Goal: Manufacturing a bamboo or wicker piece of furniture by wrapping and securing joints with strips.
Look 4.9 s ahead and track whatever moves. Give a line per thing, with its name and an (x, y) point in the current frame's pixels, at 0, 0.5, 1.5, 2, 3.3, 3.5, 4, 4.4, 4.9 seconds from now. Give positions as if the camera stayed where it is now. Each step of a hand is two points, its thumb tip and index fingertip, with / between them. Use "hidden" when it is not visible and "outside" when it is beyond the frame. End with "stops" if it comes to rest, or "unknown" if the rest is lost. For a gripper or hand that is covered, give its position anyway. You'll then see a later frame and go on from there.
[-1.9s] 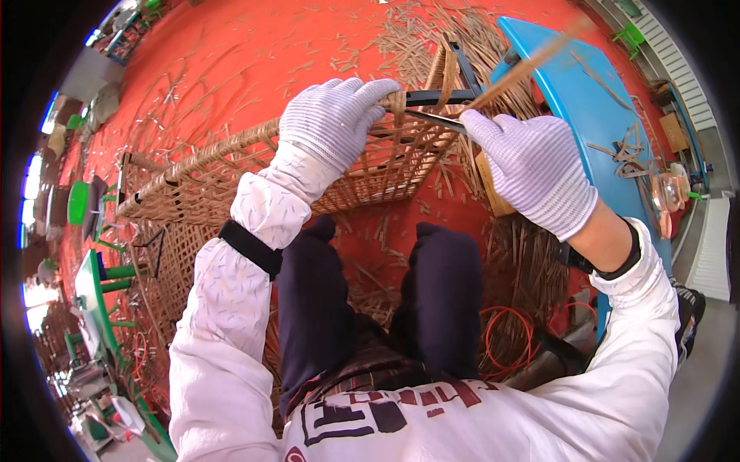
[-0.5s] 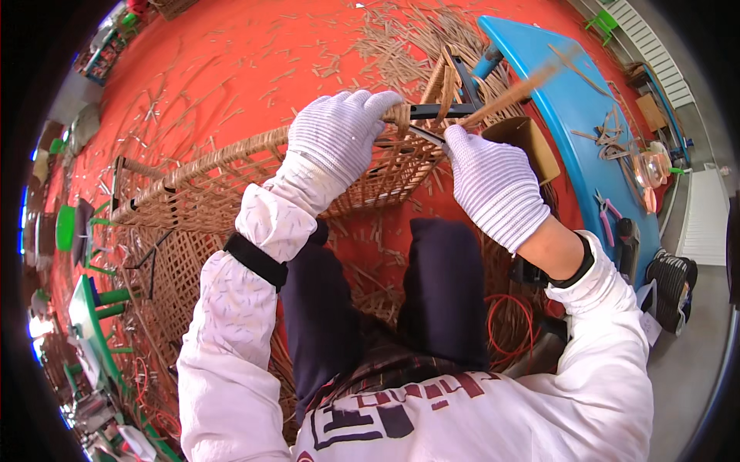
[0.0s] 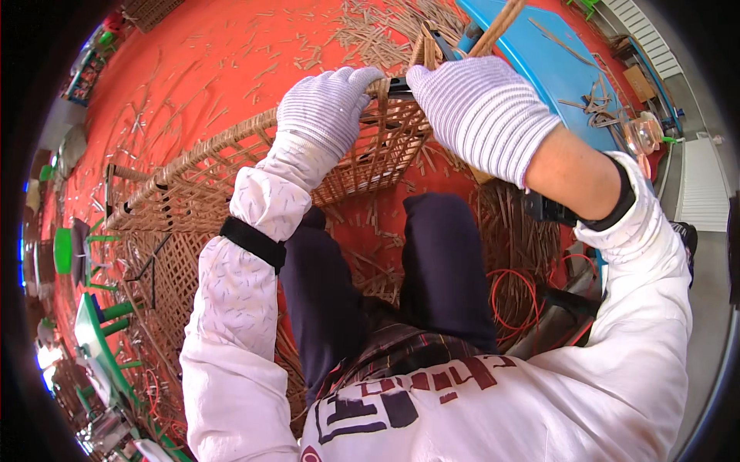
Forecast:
woven wicker shelf with black metal frame: (324, 167) (317, 167) (334, 154) (321, 156) stops
curved metal weaving tool: (402, 90) (395, 100) (385, 117) (399, 120) (435, 99) (419, 103) (417, 105) stops
left hand: (362, 96)/(371, 74) (363, 97)/(372, 76) (370, 108)/(361, 85) (369, 106)/(365, 82) (378, 106)/(362, 87) (374, 105)/(364, 87) (378, 106)/(369, 86) (384, 108)/(371, 90) (386, 110)/(376, 85)
right hand: (434, 96)/(430, 81) (423, 115)/(423, 106) (415, 144)/(403, 120) (431, 151)/(422, 124) (460, 118)/(454, 111) (448, 121)/(440, 109) (449, 117)/(440, 108) (444, 119)/(434, 118) (443, 122)/(434, 112)

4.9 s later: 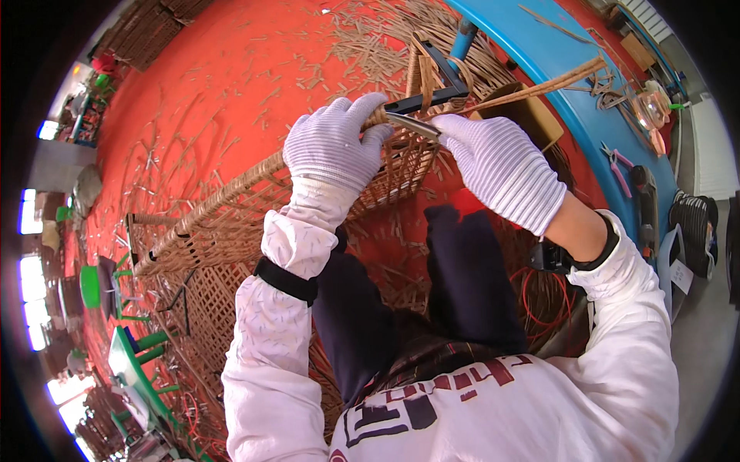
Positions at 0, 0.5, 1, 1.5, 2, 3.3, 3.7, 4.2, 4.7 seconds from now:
woven wicker shelf with black metal frame: (330, 191) (328, 190) (324, 184) (328, 177) (322, 174) (347, 177) (346, 172) (343, 173) (348, 169)
curved metal weaving tool: (416, 125) (420, 130) (390, 123) (394, 153) (397, 188) (401, 205) (396, 206) (397, 212) (397, 206)
left hand: (387, 130)/(373, 106) (356, 108)/(353, 95) (345, 95)/(346, 84) (347, 90)/(347, 77) (343, 78)/(337, 70) (313, 212)/(312, 211) (308, 214)/(307, 211) (295, 217)/(281, 201) (301, 221)/(275, 208)
right hand: (446, 136)/(436, 125) (458, 148)/(447, 132) (420, 148)/(414, 136) (415, 175)/(416, 170) (409, 199)/(405, 184) (401, 216)/(405, 214) stops

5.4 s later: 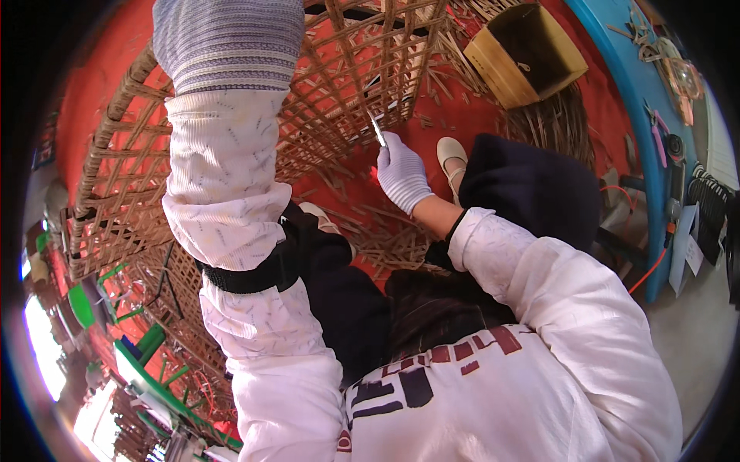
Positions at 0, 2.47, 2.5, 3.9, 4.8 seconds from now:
woven wicker shelf with black metal frame: (306, 104) (300, 118) (307, 111) (294, 174) (287, 183)
curved metal weaving tool: (377, 129) (365, 128) (365, 131) (415, 84) (416, 38)
left hand: (247, 169)/(222, 166) (303, 4)/outside outside (315, 19)/outside (338, 33)/(329, 10)
right hand: (382, 150)/(383, 140) (370, 148)/(374, 146) (370, 151)/(374, 149) (418, 113)/(418, 108) (456, 58)/(453, 59)

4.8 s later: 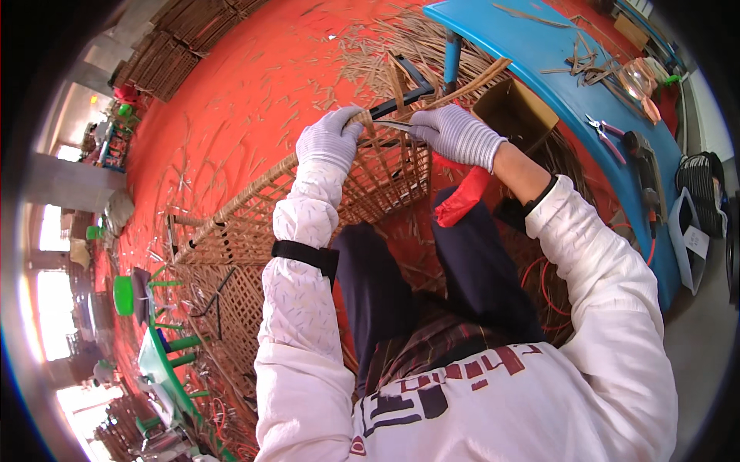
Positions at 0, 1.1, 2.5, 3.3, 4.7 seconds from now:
woven wicker shelf with black metal frame: (335, 196) (305, 200) (298, 207) (305, 193) (393, 250)
curved metal weaving tool: (395, 125) (401, 121) hidden (399, 122) (466, 244)
left hand: (361, 124)/(358, 113) (367, 126)/(361, 115) (373, 123)/(359, 95) (369, 123)/(366, 107) (453, 300)/(442, 294)
right hand: (413, 131)/(417, 133) (417, 126)/(419, 122) (384, 91)/(407, 84) (414, 128)/(424, 120) (498, 248)/(471, 221)

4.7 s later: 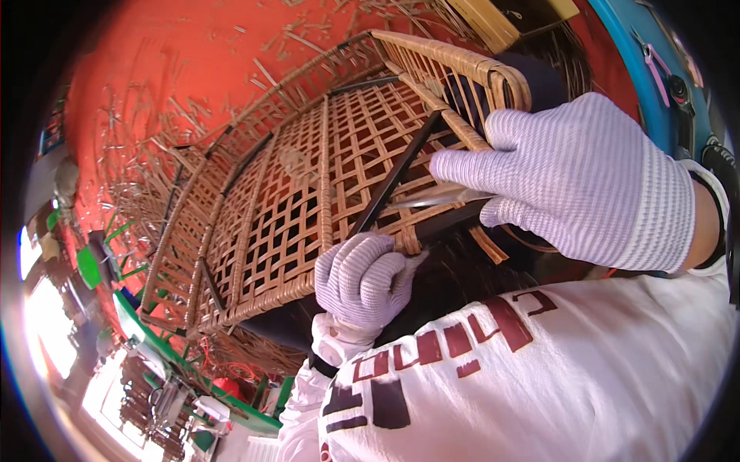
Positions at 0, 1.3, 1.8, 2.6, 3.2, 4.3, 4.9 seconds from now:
woven wicker shelf with black metal frame: (312, 185) (299, 208) (301, 207) (260, 208) (266, 162) (263, 55) (250, 36)
curved metal weaving tool: (434, 199) (430, 224) (426, 225) (415, 166) (609, 33) (409, 120) hidden
left hand: (410, 252)/(391, 257) (399, 247)/(384, 243) (402, 246)/(387, 242) (383, 199)/(364, 156) (329, 116)/(301, 84) (213, 57)/(182, 63) (220, 103)/(193, 107)
right hand: (492, 212)/(446, 153) (483, 219)/(452, 189) (483, 217)/(455, 190) (480, 167)/(452, 133) (620, 64)/(611, 45) (416, 112)/(412, 111) (389, 146)/(394, 140)

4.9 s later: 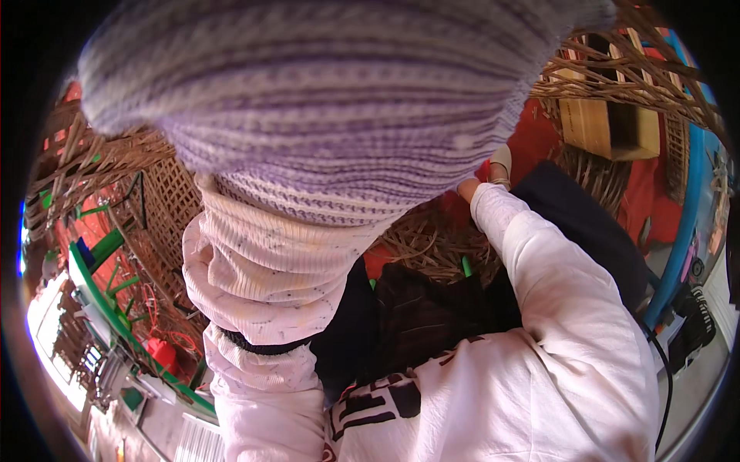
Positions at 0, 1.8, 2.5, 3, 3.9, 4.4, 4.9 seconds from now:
woven wicker shelf with black metal frame: (567, 69) (267, 81) (375, 196) (383, 246) (385, 211) stops
curved metal weaving tool: hidden hidden (551, 445) (510, 403) (695, 260) hidden hidden
pink-handled cutting pliers: (688, 256) (688, 256) (688, 256) (688, 256) (688, 256) (688, 256) (724, 283)
short wicker strip pieces: hidden hidden (525, 449) (493, 398) (490, 356) (497, 347) (501, 355)
left hand: (411, 94)/(339, 54) (511, 48)/outside (423, 349)/(454, 353) (479, 408)/(483, 391) (482, 366)/(489, 360) (490, 358)/(495, 350) (497, 370)/(502, 356)
right hand: (446, 171)/(451, 166) (471, 145)/(466, 138) (521, 458)/(525, 455) (497, 423)/(504, 403) (684, 270)/(687, 267) (688, 263)/(697, 262) (727, 275)/(722, 259)

